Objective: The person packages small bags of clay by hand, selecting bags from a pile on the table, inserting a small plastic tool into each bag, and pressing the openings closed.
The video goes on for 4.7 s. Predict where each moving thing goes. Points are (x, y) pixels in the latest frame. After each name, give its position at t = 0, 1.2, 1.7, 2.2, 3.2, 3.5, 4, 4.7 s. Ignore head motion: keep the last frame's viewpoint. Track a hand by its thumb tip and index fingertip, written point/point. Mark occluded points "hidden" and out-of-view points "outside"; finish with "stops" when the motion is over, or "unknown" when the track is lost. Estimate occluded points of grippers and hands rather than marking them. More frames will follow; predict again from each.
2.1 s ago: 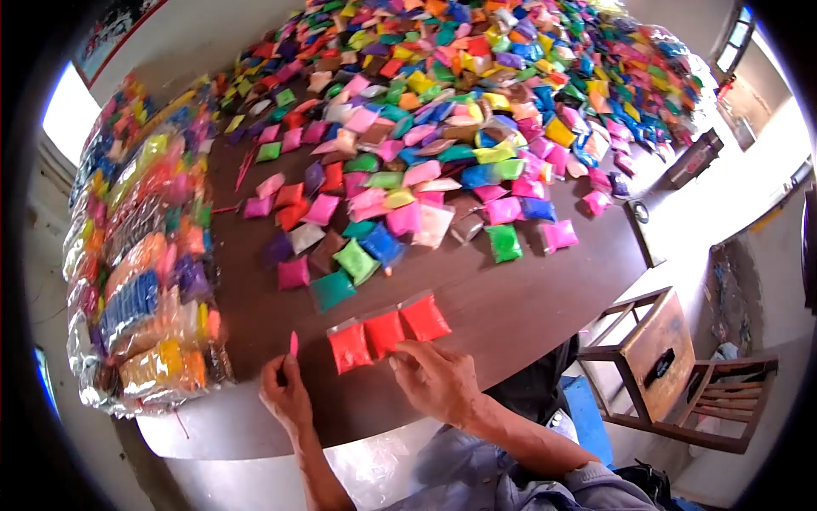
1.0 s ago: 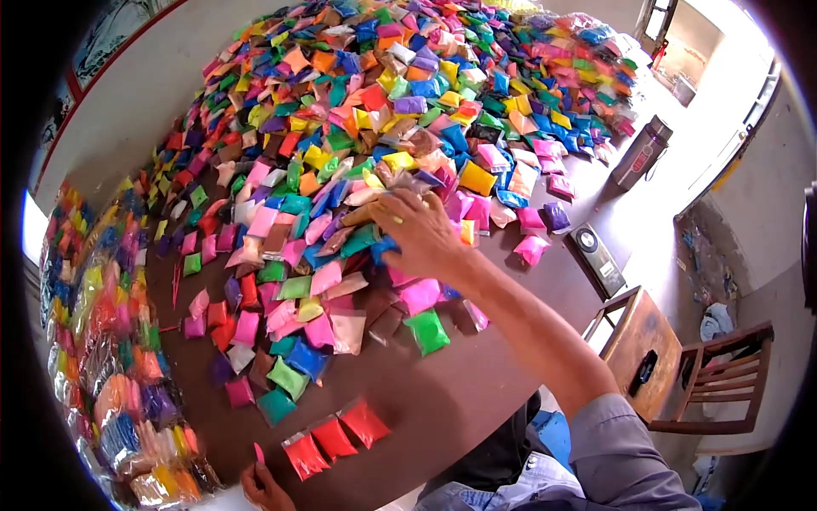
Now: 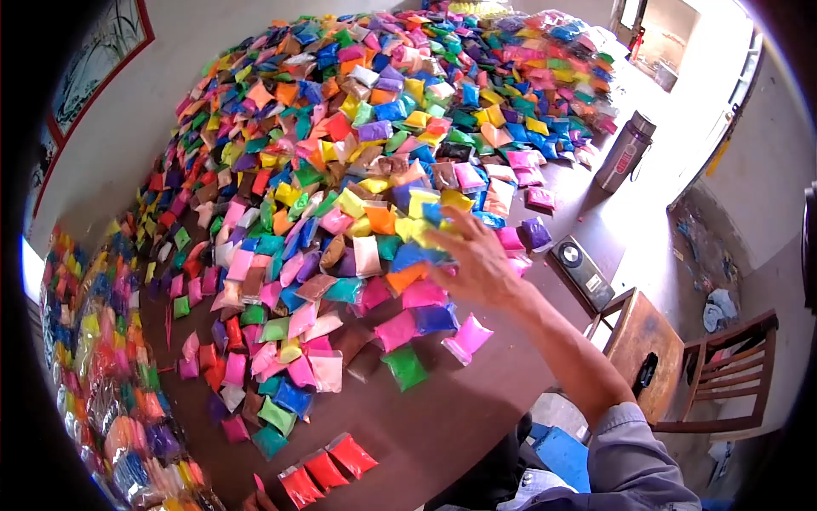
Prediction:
pink plastic clay knife: (259, 484) hidden hidden (260, 482) (262, 483) (263, 483) outside hidden
small bag of red clay: hidden (439, 127) (446, 141) (467, 279) (434, 441) (438, 450) (461, 466) (461, 475)

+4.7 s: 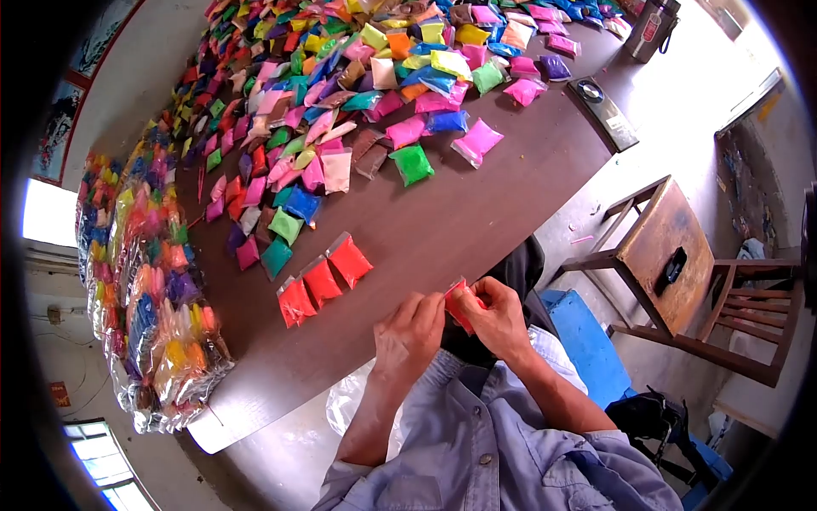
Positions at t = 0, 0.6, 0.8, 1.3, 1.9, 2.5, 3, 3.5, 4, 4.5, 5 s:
left hand: (438, 304)/(438, 300) (442, 292)/(439, 296) (440, 299)/(437, 301) (435, 293)/(436, 293) (435, 300)/(440, 294) (429, 308)/(432, 303) (428, 309)/(435, 299) (429, 310)/(434, 301) (431, 305)/(435, 299) (436, 293)/(442, 288) (439, 290)/(445, 283)

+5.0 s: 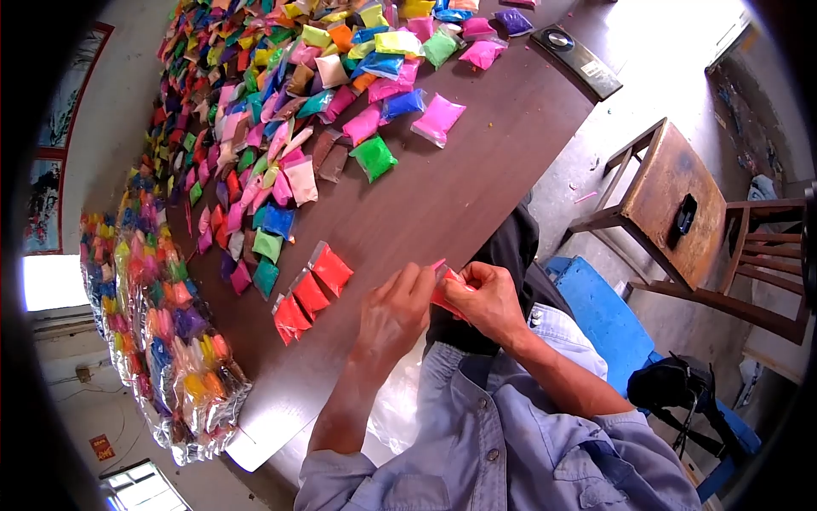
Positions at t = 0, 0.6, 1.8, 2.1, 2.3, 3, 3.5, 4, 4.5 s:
pink plastic clay knife: (438, 264) (393, 282) (504, 179) (463, 182) (433, 202) (404, 227) stops
small bag of red clay: (446, 290) (470, 276) (508, 272) (514, 263) (508, 261) (455, 277) (434, 258) (426, 237) (426, 230)
left hand: (422, 286)/(425, 279) (385, 289)/(387, 289) (513, 183)/(507, 178) (476, 193)/(468, 191) (436, 208)/(431, 208) (443, 257)/(441, 265) (439, 252)/(435, 254) (434, 251)/(431, 257) (426, 251)/(427, 263)
right hand: (446, 279)/(455, 291) (474, 263)/(470, 267) (517, 251)/(504, 266) (529, 248)/(513, 256) (525, 249)/(506, 245) (467, 251)/(454, 253) (450, 236)/(447, 239) (435, 218)/(435, 225) (431, 206)/(431, 215)

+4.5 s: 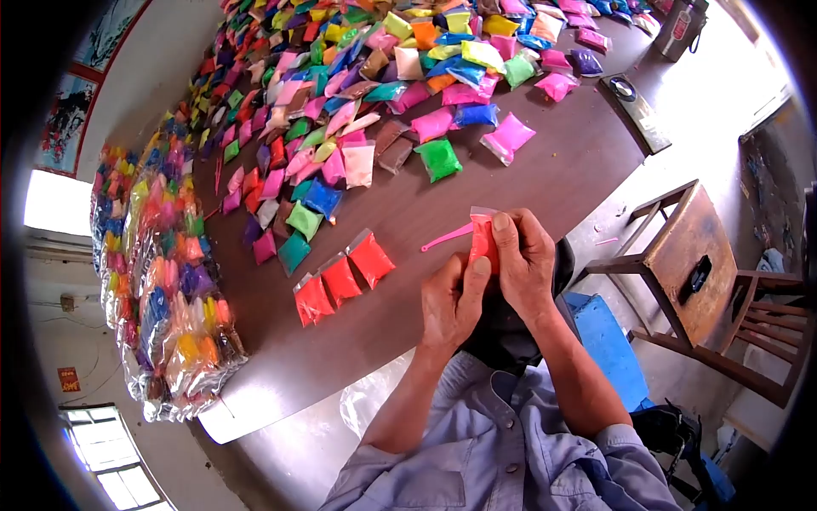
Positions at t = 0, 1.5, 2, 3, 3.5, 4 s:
small bag of red clay: (485, 240) (472, 263) (475, 267) (467, 265) (469, 260) (470, 250)
left hand: (483, 260)/(477, 273) (465, 254)/(470, 253) (462, 251)/(463, 262) (464, 253)/(462, 266) (465, 250)/(466, 254) (472, 252)/(471, 251)
right hand: (497, 218)/(492, 227) (485, 241)/(486, 245) (480, 247)/(481, 246) (482, 242)/(483, 249) (484, 238)/(485, 244) (485, 234)/(491, 241)

